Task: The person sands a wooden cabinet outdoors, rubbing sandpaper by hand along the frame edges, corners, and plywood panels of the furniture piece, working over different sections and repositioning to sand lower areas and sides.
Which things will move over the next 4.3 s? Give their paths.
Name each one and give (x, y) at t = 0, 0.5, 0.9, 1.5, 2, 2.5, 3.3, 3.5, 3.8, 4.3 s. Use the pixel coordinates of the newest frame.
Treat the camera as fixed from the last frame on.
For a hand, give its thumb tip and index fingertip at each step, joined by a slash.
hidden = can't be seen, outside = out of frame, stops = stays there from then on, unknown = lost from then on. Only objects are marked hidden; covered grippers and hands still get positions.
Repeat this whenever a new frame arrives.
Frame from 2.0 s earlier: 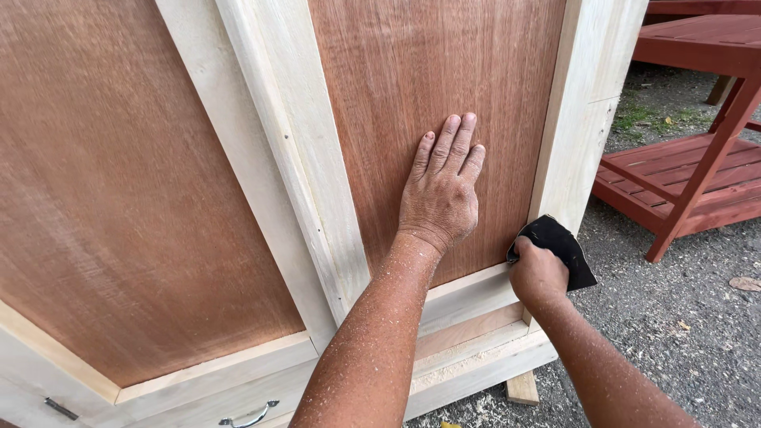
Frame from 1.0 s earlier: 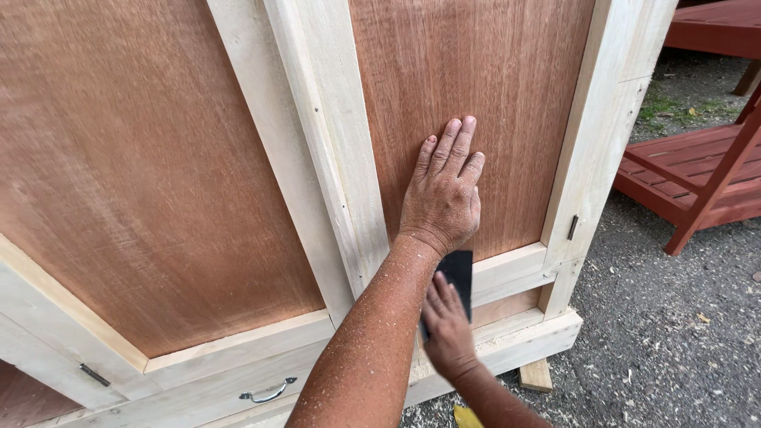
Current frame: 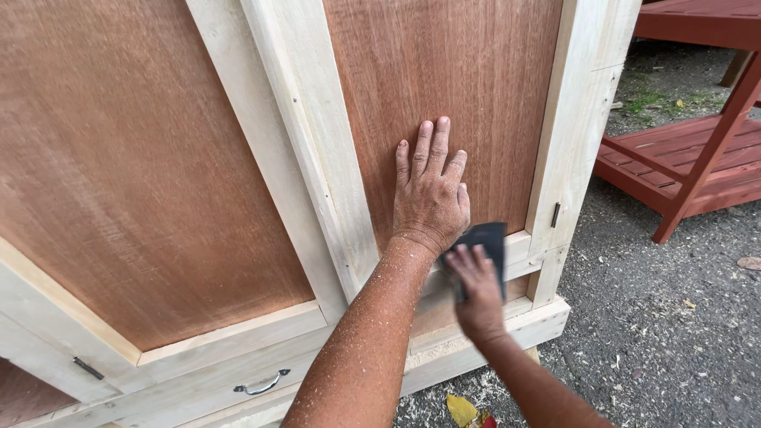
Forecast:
black folded sandpaper sheet: (478, 256) (478, 260) (454, 277) (558, 247) (559, 265) (568, 239) (568, 251) (561, 288) (575, 251) (567, 276)
left hand: (458, 184)/(458, 153) (460, 194)/(457, 165) (457, 217)/(453, 189) (477, 224)/(474, 193) (500, 260)/(500, 227) (505, 266)/(500, 239) (500, 266)/(502, 233) stops
right hand: (455, 272)/(453, 249) (443, 277)/(440, 259) (416, 289)/(416, 271) (529, 237)/(548, 222) (539, 259)/(557, 253) (540, 249)/(556, 235) (544, 253)/(567, 242) (549, 267)/(559, 261) (551, 248)/(570, 237) (557, 254)/(562, 245)

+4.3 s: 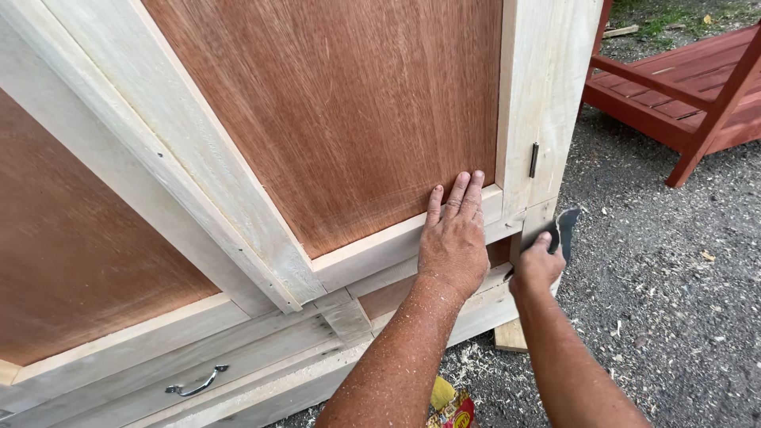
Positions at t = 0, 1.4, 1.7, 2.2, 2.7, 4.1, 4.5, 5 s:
black folded sandpaper sheet: (561, 235) (546, 228) (541, 252) (548, 216) (547, 238) (568, 224) (554, 247) (567, 220)
left hand: (472, 232)/(475, 194) (496, 228)/(482, 187) (506, 236)/(482, 188) (501, 225)/(483, 184) (511, 234)/(483, 185) (474, 227)/(485, 184) stops
right hand: (549, 211)/(557, 199) (515, 226)/(528, 220) (514, 237)/(509, 234) (524, 220)/(531, 214) (516, 231)/(512, 234) (558, 209)/(549, 216) (533, 224)/(551, 207) (544, 206)/(561, 192)

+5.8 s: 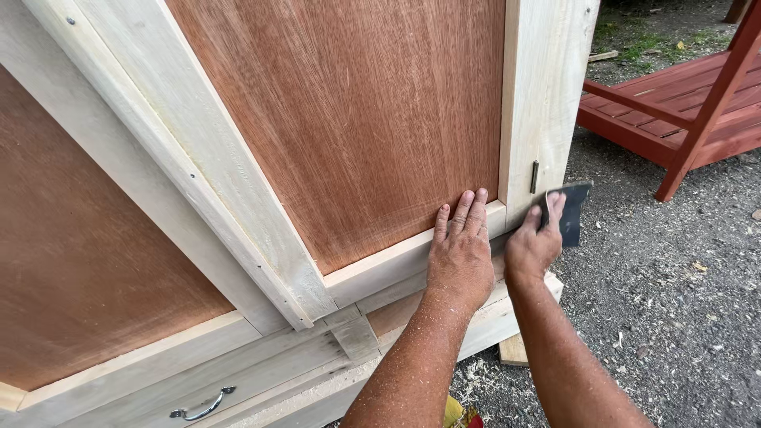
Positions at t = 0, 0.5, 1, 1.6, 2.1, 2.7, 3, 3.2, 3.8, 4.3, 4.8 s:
black folded sandpaper sheet: (568, 214) (576, 208) (567, 215) (569, 207) (561, 208) (541, 225) (577, 199) (538, 218) (533, 273) (507, 286) (525, 285)
right hand: (542, 204)/(560, 187) (544, 202)/(564, 189) (537, 209)/(561, 195) (536, 196)/(554, 178) (523, 205)/(541, 184) (519, 209)/(540, 191) (544, 201)/(556, 188) (507, 214)/(522, 192) (511, 269)/(517, 248) (507, 272)/(537, 218) (547, 261)/(576, 244)

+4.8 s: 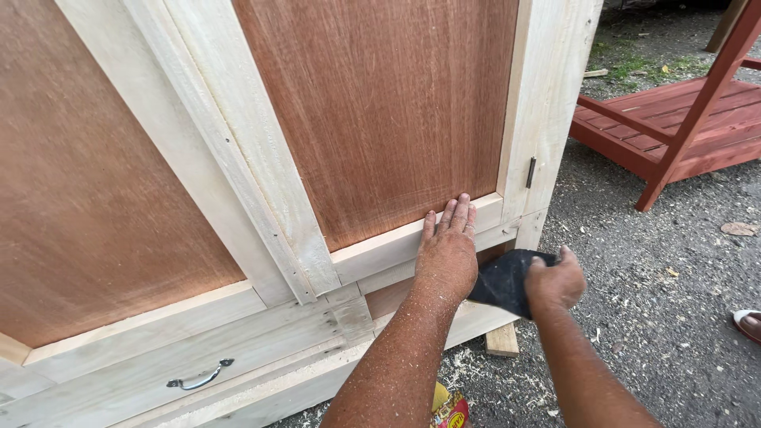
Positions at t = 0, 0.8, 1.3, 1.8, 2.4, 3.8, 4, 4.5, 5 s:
black folded sandpaper sheet: (511, 281) (570, 173) (560, 221) (496, 190) (423, 220) (313, 88) (348, 237) (277, 83) (243, 12)
left hand: (463, 244)/(471, 205) (459, 260)/(471, 208) (459, 262)/(471, 212) (460, 245)/(458, 215) (391, 275)/(392, 235) (241, 162)/(195, 101) (194, 136)/(137, 71) (154, 107)/(93, 49) (112, 112)/(51, 48)
right hand: (533, 259)/(560, 244) (535, 201)/(543, 182) (537, 212)/(542, 202) (464, 222)/(471, 202) (518, 248)/(550, 219) (301, 177)/(292, 137) (333, 265)/(308, 238) (274, 180)/(250, 137) (266, 112)/(230, 70)

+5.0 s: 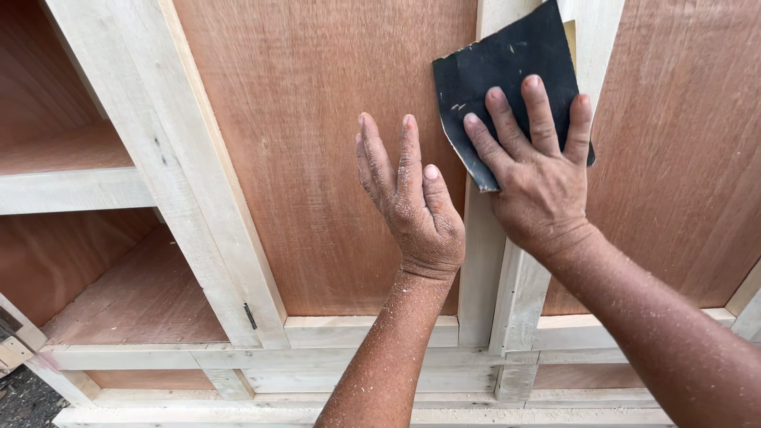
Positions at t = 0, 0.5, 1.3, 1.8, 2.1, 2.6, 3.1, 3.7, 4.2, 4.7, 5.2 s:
black folded sandpaper sheet: (511, 99) (512, 164) (461, 227) (458, 238) (459, 158) (467, 99) (453, 88) (453, 77) (497, 51) (499, 7) (644, 140)
left hand: (429, 169)/(412, 120) (504, 228)/(511, 178) (492, 243)/(495, 210) (489, 235)/(499, 207) (505, 186)/(508, 158) (537, 117)/(514, 63) (522, 110)/(510, 54) (512, 98)/(499, 45) (568, 89)/(560, 22) (562, 32)/outside (662, 123)/(676, 118)
right hand: (494, 176)/(481, 140) (512, 225)/(503, 200) (548, 151)/(604, 81) (554, 145)/(583, 93) (553, 148)/(583, 96) (555, 150)/(585, 99) (563, 148)/(579, 102) (563, 147)/(575, 104) (587, 153)/(583, 108) (632, 140)/(604, 99) (694, 141)/(651, 128)

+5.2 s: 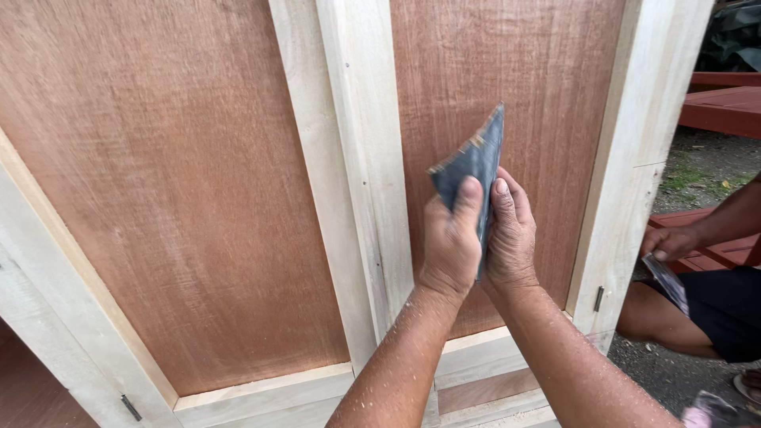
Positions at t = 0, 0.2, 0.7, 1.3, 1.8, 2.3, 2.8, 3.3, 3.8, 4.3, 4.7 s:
black folded sandpaper sheet: (472, 184) (492, 172) (677, 92) (662, 168) (654, 199) (658, 191) (653, 200) (647, 215) (636, 263) (633, 258) (635, 250)
left hand: (468, 175)/(487, 167) (452, 154)/(471, 160) (528, 185)/(521, 146) (529, 214)/(533, 167) (539, 243)/(549, 199) (540, 244)/(568, 207) (536, 251)/(572, 212) (537, 255)/(572, 215) (544, 255)/(571, 216) (540, 255)/(571, 216) (547, 256)/(570, 216)
right hand: (506, 181)/(483, 171) (551, 180)/(496, 171) (657, 126)/(694, 77) (604, 195)/(633, 159) (608, 233)/(620, 204) (609, 227)/(622, 200) (607, 236)/(617, 210) (602, 247)/(612, 217) (604, 291)/(612, 272) (590, 291)/(596, 265) (598, 285)/(600, 271)

